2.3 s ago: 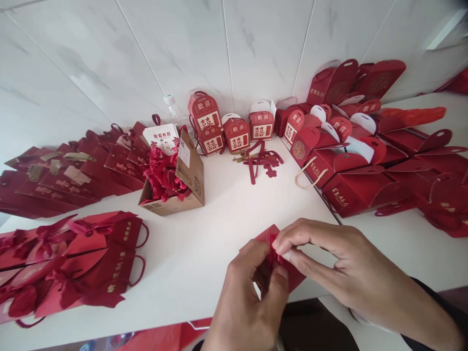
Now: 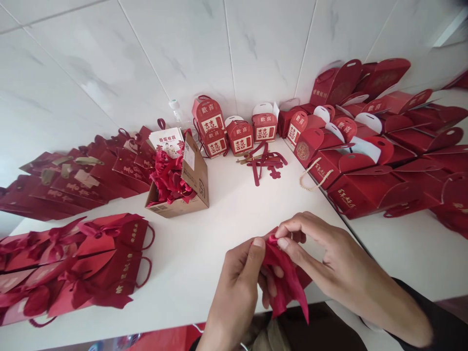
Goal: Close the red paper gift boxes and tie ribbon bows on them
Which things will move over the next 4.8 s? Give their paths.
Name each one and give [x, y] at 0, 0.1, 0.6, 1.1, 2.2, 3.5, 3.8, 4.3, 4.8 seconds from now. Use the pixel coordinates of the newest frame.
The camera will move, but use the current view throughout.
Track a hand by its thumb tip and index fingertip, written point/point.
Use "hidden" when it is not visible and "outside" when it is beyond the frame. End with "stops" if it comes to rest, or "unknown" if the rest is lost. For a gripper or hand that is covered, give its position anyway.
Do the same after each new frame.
red satin ribbon: [279, 261] [274, 261] [277, 257] [277, 254] [277, 250] [267, 252] [269, 254] [268, 256] [272, 253]
left hand: [270, 237]/[282, 269] [268, 237]/[284, 259] [270, 237]/[285, 255] [270, 237]/[281, 266] [269, 234]/[282, 263] [273, 246]/[280, 244] [283, 257]/[279, 242] [277, 254]/[275, 243] [261, 256]/[277, 252]
right hand: [284, 237]/[280, 245] [285, 246]/[282, 255] [287, 254]/[277, 237] [289, 261]/[292, 272] [290, 253]/[283, 229] [289, 254]/[281, 263] [291, 256]/[284, 265] [289, 260]/[278, 243] [280, 255]/[271, 244]

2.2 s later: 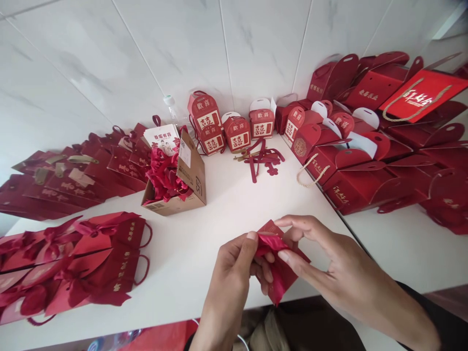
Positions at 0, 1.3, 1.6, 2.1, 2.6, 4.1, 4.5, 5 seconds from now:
small red paper gift box: [279, 261] [278, 263] [277, 264] [278, 260] [274, 264] [271, 264] stops
red satin ribbon: [272, 247] [263, 248] [264, 250] [264, 252] [267, 250] [266, 262] stops
left hand: [264, 231]/[277, 259] [268, 242]/[276, 240] [278, 253]/[275, 238] [273, 250]/[271, 239] [257, 252]/[273, 248] [244, 271]/[251, 282] [239, 277]/[246, 286] [245, 271]/[251, 279]
right hand: [285, 249]/[278, 226] [284, 250]/[276, 259] [286, 252]/[279, 261] [284, 256]/[273, 239] [275, 251]/[267, 241] [286, 234]/[286, 239] [290, 232]/[286, 236] [286, 236]/[282, 235]

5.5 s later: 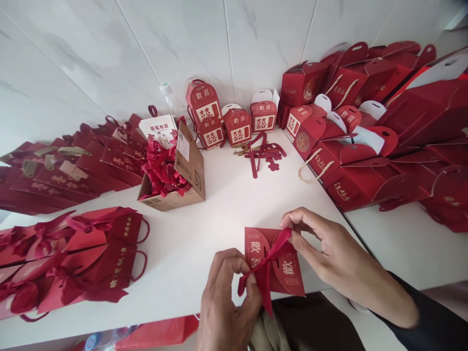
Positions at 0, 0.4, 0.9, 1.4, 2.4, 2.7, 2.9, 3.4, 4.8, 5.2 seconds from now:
left hand: [240, 275]/[249, 278] [240, 271]/[244, 271] [244, 273]/[255, 285] [249, 289]/[248, 278] [259, 285]/[272, 281] [250, 288]/[264, 293] [245, 294]/[258, 303] [237, 305]/[252, 311] [250, 280]/[266, 282] [245, 281]/[260, 286]
right hand: [287, 227]/[285, 234] [283, 228]/[279, 229] [284, 223]/[277, 228] [288, 232]/[282, 214] [290, 229]/[285, 226] [294, 227]/[288, 226] [295, 228]/[289, 226] [296, 223]/[295, 226] [274, 240]/[273, 250] [278, 236]/[276, 246]

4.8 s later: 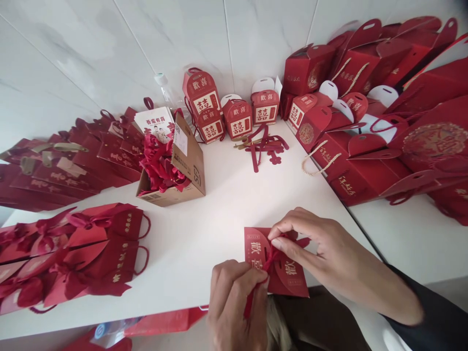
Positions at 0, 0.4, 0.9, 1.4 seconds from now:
left hand: [251, 276]/[267, 279] [246, 278]/[261, 283] [248, 287]/[246, 272] [266, 268]/[269, 254]
right hand: [276, 236]/[275, 247] [280, 233]/[278, 243] [290, 235]/[281, 226] [300, 239]/[290, 241]

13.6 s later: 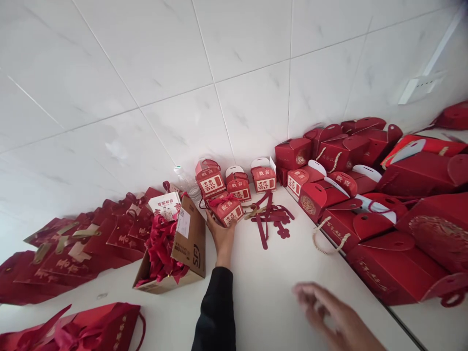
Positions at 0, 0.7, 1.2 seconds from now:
small red paper gift box: [226, 209] [231, 208] [251, 195]
red satin ribbon: [224, 200] [229, 198] [250, 184]
pile of dark red and gold handle strips: [271, 217] [275, 248] [276, 277]
left hand: [231, 218]/[205, 208] [241, 218]/[209, 206] [258, 206]/[230, 187]

